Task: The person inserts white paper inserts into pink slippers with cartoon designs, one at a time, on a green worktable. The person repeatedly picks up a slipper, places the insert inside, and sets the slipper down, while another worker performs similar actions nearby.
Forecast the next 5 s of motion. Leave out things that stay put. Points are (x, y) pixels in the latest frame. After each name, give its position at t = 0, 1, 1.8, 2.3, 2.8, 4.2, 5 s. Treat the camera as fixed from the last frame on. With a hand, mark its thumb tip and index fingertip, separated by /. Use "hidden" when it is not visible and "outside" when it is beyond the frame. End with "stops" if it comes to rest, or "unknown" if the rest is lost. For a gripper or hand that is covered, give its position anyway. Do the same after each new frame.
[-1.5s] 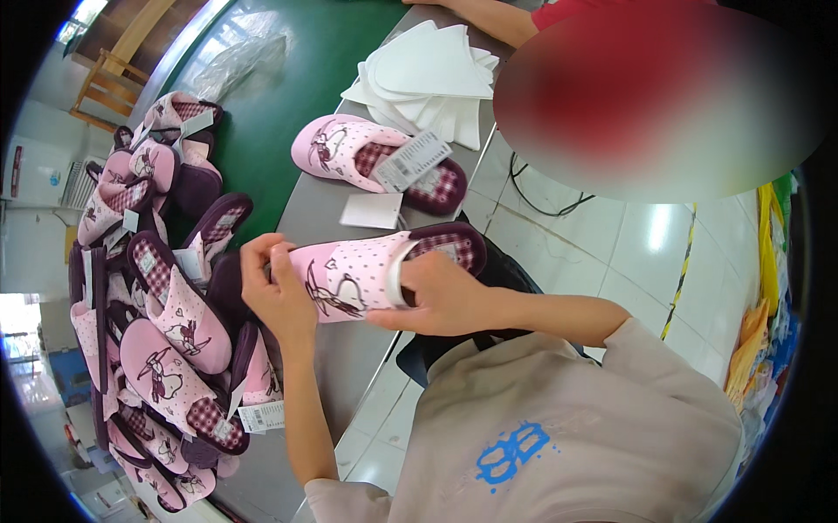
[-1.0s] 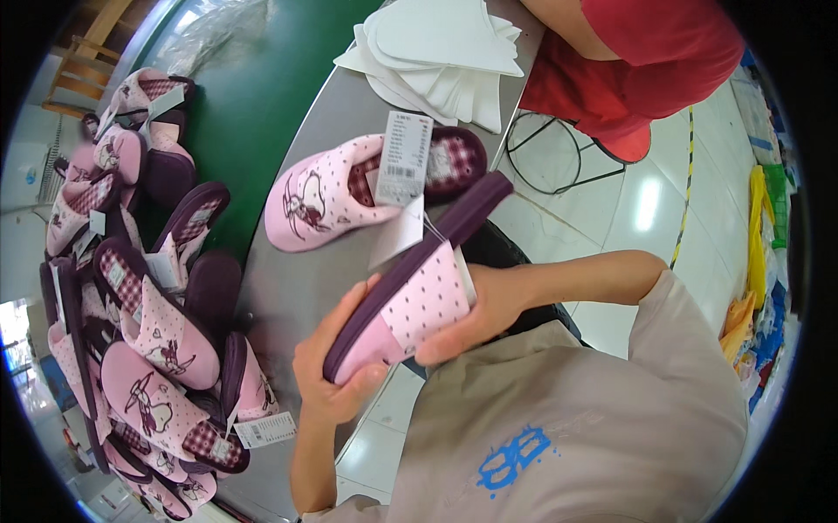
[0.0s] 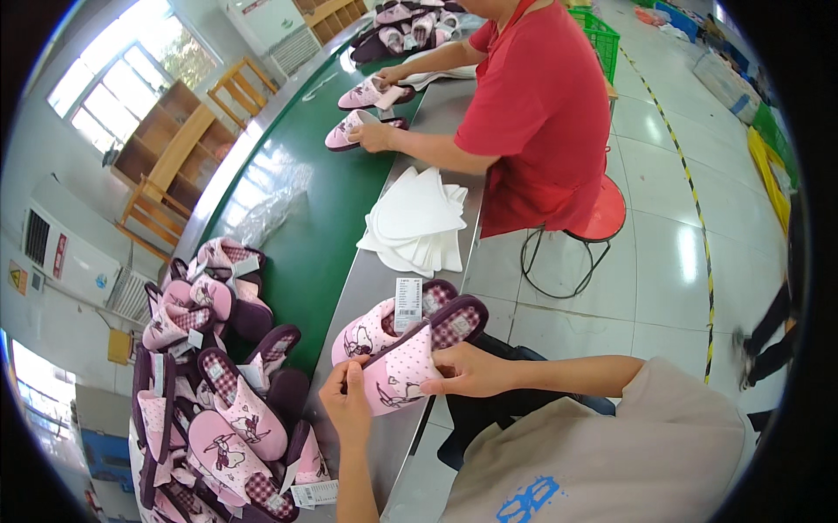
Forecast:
pink cartoon slipper: (416, 357) (450, 359) (448, 355) (437, 357) (424, 365) (404, 377) (393, 378)
left hand: (356, 363)/(364, 361) (408, 373)/(395, 352) (441, 393)/(406, 345) (431, 393)/(400, 341) (400, 372)/(387, 338) (373, 365)/(365, 343) (390, 357)/(381, 325)
right hand: (423, 392)/(419, 382) (436, 379)/(446, 376) (416, 373)/(421, 375) (431, 388)/(431, 379) (411, 393)/(406, 379) (405, 328)/(414, 313) (429, 256)/(426, 240)

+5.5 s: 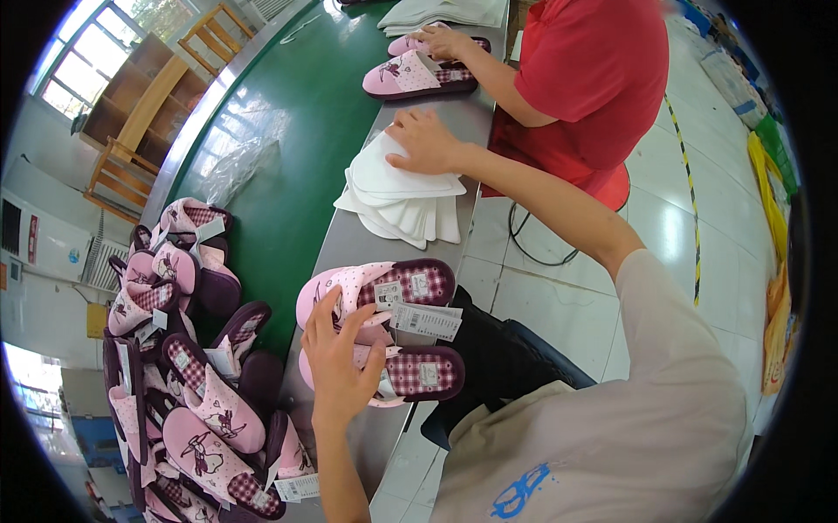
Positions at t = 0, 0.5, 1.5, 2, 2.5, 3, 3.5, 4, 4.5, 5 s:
pink cartoon slipper: (375, 292) (375, 292) (375, 292) (375, 292) (375, 292) (375, 292) (375, 292) (364, 274) (372, 277) (360, 283)
white paper insert: (403, 167) (403, 167) (406, 173) (396, 187) (463, 426) (468, 425) (481, 334) (576, 279) (505, 272) (421, 271)
left hand: (377, 346)/(370, 312) (380, 350)/(372, 313) (378, 347)/(371, 312) (378, 351)/(334, 303) (450, 500)/(362, 350) (463, 449)/(373, 374) (415, 351)/(365, 308) (383, 283)/(353, 270) (376, 290)/(368, 291) (373, 314)/(363, 302)
right hand: (390, 162)/(391, 138) (392, 145)/(400, 115) (405, 151)/(414, 142) (422, 121)/(425, 116) (468, 345)/(465, 348) (476, 385)/(462, 404) (494, 359)/(489, 298) (565, 289)/(557, 260) (492, 287)/(504, 265) (418, 283)/(430, 264)

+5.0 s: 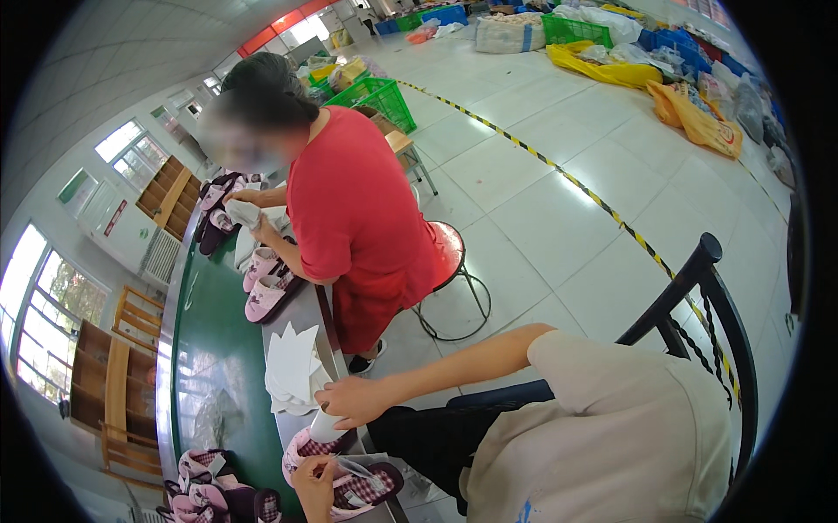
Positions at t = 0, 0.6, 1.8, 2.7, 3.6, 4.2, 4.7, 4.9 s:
white paper insert: (329, 421) (327, 438) (346, 420) (382, 428) (377, 451) (349, 427) (335, 428) (331, 434)
left hand: (334, 462)/(326, 458) (301, 465)/(294, 461) (267, 478)/(270, 459) (264, 476)/(279, 467) (269, 473)/(282, 464) (273, 462)/(280, 449) (281, 449)/(284, 447) (276, 459)/(276, 454)
right hand: (342, 428)/(343, 413) (346, 441)/(341, 427) (368, 422)/(345, 402) (399, 419)/(380, 413) (381, 437)/(370, 444) (361, 434)/(344, 422) (339, 439)/(329, 431) (347, 437)/(337, 428)

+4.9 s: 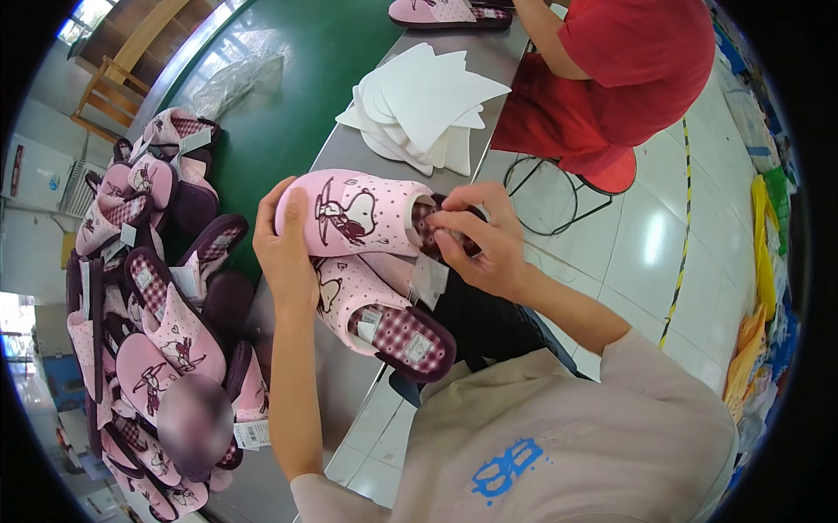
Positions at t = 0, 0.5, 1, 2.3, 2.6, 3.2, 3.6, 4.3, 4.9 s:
pink cartoon slipper: (380, 320) (380, 320) (380, 320) (380, 320) (380, 320) (380, 320) (357, 310) stops
pink cartoon slipper: (377, 216) (388, 228) (413, 224) (438, 263) (445, 225) (401, 228) (384, 240) (378, 235) (379, 235)
left hand: (297, 190)/(297, 180) (300, 220)/(311, 213) (364, 277)/(353, 217) (298, 246)/(343, 228) (320, 186)/(325, 222) (369, 331)/(324, 289) (376, 310)/(317, 286) (360, 301)/(327, 274) (363, 306)/(336, 276)
right hand: (429, 242)/(429, 220) (400, 290)/(376, 252) (394, 308)/(360, 281) (400, 339)/(354, 297) (387, 250)/(377, 239) (397, 308)/(394, 233) (401, 301)/(399, 265) (403, 276)/(404, 261) (410, 272)/(401, 260)

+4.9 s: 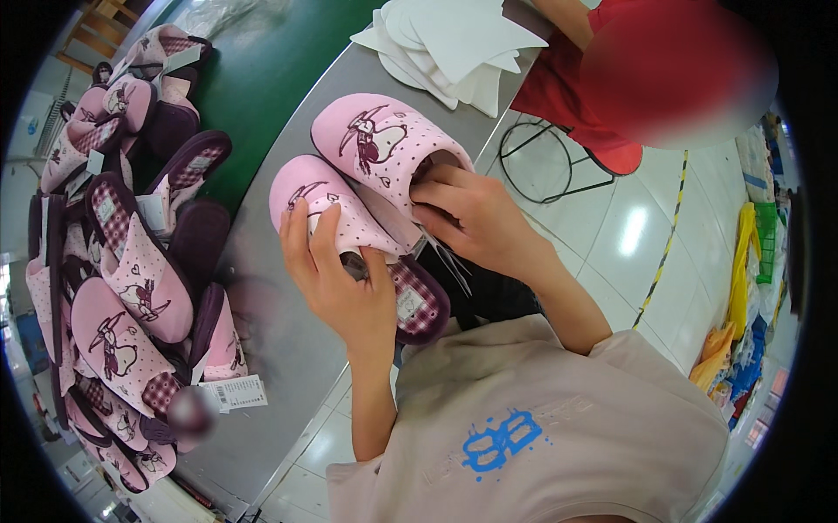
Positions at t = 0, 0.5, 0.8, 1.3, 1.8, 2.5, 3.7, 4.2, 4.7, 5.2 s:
pink cartoon slipper: (359, 246) (360, 246) (359, 247) (359, 247) (345, 233) outside outside outside outside hidden
pink cartoon slipper: (406, 160) (404, 160) (401, 161) (401, 163) (359, 152) outside outside outside hidden hidden
pink cartoon slipper: (124, 353) (124, 353) (124, 353) (124, 353) (124, 353) (124, 353) (349, 247) (365, 249) stops
white paper insert: (471, 31) (471, 31) (471, 31) (471, 31) (471, 31) (471, 31) (471, 31) (475, 28) (465, 82) (402, 337)
left hand: (359, 247)/(334, 209) (362, 244)/(331, 206) (369, 248)/(333, 204) (364, 248)/(335, 206) (335, 314)/(283, 273) (311, 359)/(289, 344) (307, 293)/(276, 241) (340, 245)/(347, 227) (340, 307)/(291, 247) (411, 394)/(320, 249)
right hand: (420, 214)/(412, 198) (408, 189)/(411, 183) (419, 199)/(413, 186) (415, 210)/(410, 183) (369, 213)/(369, 193) (199, 86)/(177, 67) (402, 294)/(377, 272) (421, 77)/(445, 38) (592, 108)/(568, 77) (453, 275)/(457, 316)

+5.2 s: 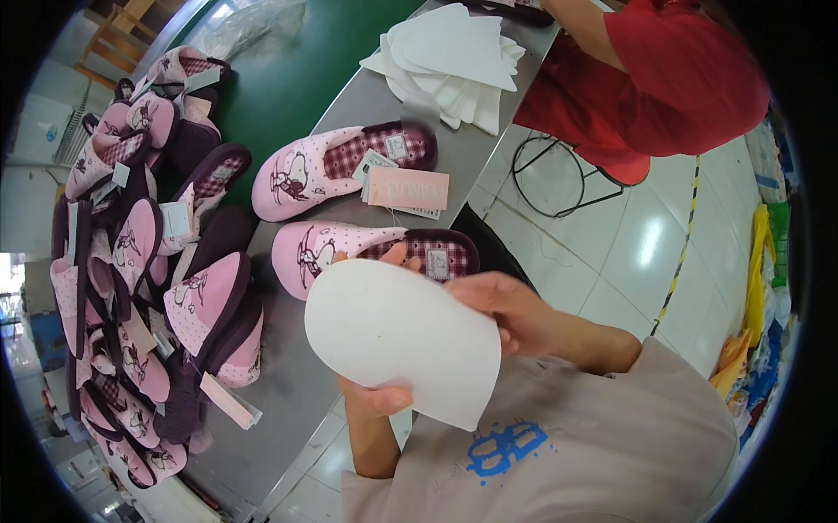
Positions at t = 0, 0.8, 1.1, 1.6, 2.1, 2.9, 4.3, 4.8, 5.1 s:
pink cartoon slipper: (371, 258) (371, 258) (364, 262) (360, 261) (364, 252) (405, 270) (364, 290) (371, 290) (371, 291)
white paper insert: (406, 340) (434, 322) (432, 271) (357, 255) (348, 253) hidden hidden hidden hidden
left hand: (410, 390)/(334, 260) (335, 347)/(298, 308) (365, 303)/(326, 226) (377, 291)/(331, 216) (297, 231)/(300, 207) (371, 343)/(348, 270) (343, 273)/(330, 232) (356, 298)/(330, 262) (370, 299)/(317, 268)
right hand: (456, 284)/(459, 323) (479, 338)/(464, 296) (465, 290)/(463, 265) (360, 266)/(362, 246) (358, 303)/(360, 272) (394, 345)/(366, 331) (396, 297)/(397, 278) (474, 85)/(473, 59) (476, 79)/(476, 61)

